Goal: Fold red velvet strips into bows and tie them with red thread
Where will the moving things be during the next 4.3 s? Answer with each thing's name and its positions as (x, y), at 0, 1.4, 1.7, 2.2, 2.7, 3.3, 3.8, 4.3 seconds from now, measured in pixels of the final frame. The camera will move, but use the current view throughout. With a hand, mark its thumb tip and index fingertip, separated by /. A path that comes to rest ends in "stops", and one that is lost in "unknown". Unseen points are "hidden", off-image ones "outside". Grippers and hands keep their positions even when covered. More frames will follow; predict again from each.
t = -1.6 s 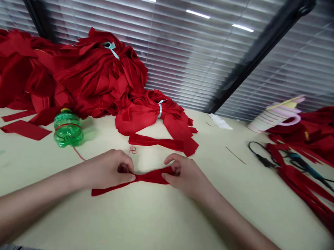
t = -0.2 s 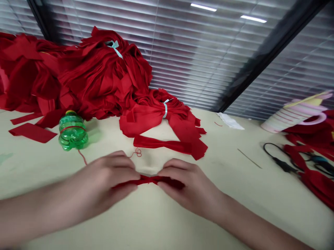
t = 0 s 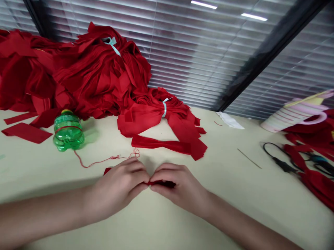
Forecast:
red velvet bow: (149, 183) (149, 181) (148, 181) (148, 181) (148, 181) (144, 181) stops
left hand: (148, 183)/(146, 188) (146, 182)/(148, 186) (141, 181)/(146, 185) (142, 180)/(145, 186) (142, 181)/(145, 187) (139, 181)/(143, 185) (135, 183)/(135, 190) (136, 183)/(138, 189)

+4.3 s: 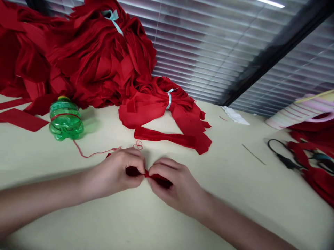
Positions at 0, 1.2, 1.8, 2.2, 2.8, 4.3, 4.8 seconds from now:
red velvet bow: (147, 174) (145, 173) (146, 174) (148, 174) (152, 175) (152, 178) (156, 179)
left hand: (139, 175)/(141, 181) (138, 175)/(140, 182) (137, 174)/(142, 179) (139, 168)/(148, 163) (149, 218)/(153, 179) (107, 218)/(130, 179) (147, 178)/(147, 183)
right hand: (153, 177)/(151, 182) (152, 173)/(148, 180) (152, 177)/(150, 175) (159, 172)/(158, 175) (179, 181)/(173, 185) (197, 211)/(180, 189) (169, 185)/(163, 188)

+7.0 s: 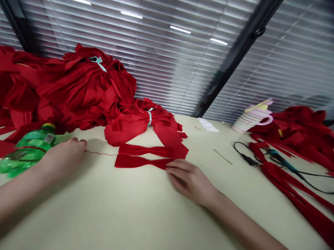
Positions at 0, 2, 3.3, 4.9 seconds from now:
green bottle wound with red thread: (29, 150) (17, 153) stops
left hand: (81, 154)/(84, 157) (78, 139)/(82, 144) (149, 134)/(152, 129) unknown
right hand: (172, 174)/(164, 172) (180, 166)/(177, 169) (191, 112)/(195, 115) unknown

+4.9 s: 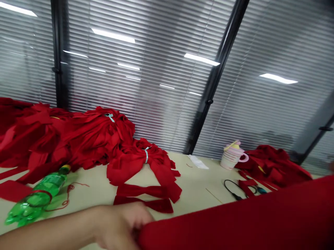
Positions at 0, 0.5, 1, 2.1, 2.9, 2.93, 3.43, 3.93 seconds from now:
red velvet strip: hidden (176, 244) outside (137, 245) (137, 240) (137, 240) (140, 225) (132, 202)

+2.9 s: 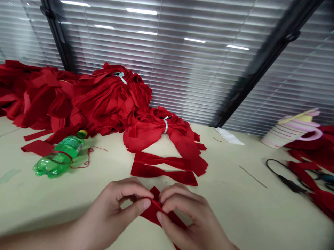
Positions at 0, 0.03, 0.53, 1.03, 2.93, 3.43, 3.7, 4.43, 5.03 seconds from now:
red velvet strip: (159, 214) (159, 214) (163, 202) (151, 173) (142, 191) (142, 190) (141, 191) (143, 196) (135, 189)
left hand: (152, 200)/(157, 204) (151, 200)/(156, 204) (140, 172)/(144, 172) unknown
right hand: (162, 213)/(164, 220) (161, 214)/(163, 219) (168, 206)/(170, 211) (187, 181)/(188, 192) unknown

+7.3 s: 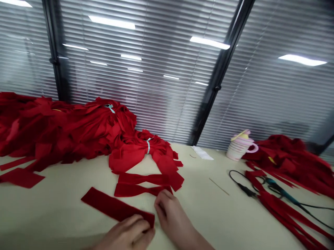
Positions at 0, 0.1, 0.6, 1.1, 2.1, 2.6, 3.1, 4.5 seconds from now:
red velvet strip: (118, 209) (135, 219) (110, 209) (95, 207) (119, 218) (121, 213) (131, 212) (129, 219)
left hand: (147, 238)/(153, 231) (125, 209)/(131, 208) (87, 196)/(92, 193) (85, 204)/(88, 206) (94, 202)/(91, 203) (78, 164)/(83, 170) (103, 192)/(98, 199) (120, 230)/(129, 233)
right hand: (161, 205)/(157, 210) (161, 207)/(157, 212) (112, 209)/(112, 201) (98, 210)/(96, 212) (111, 172)/(114, 175) (181, 174)/(168, 184) (171, 206)/(169, 211) (144, 219)/(142, 219)

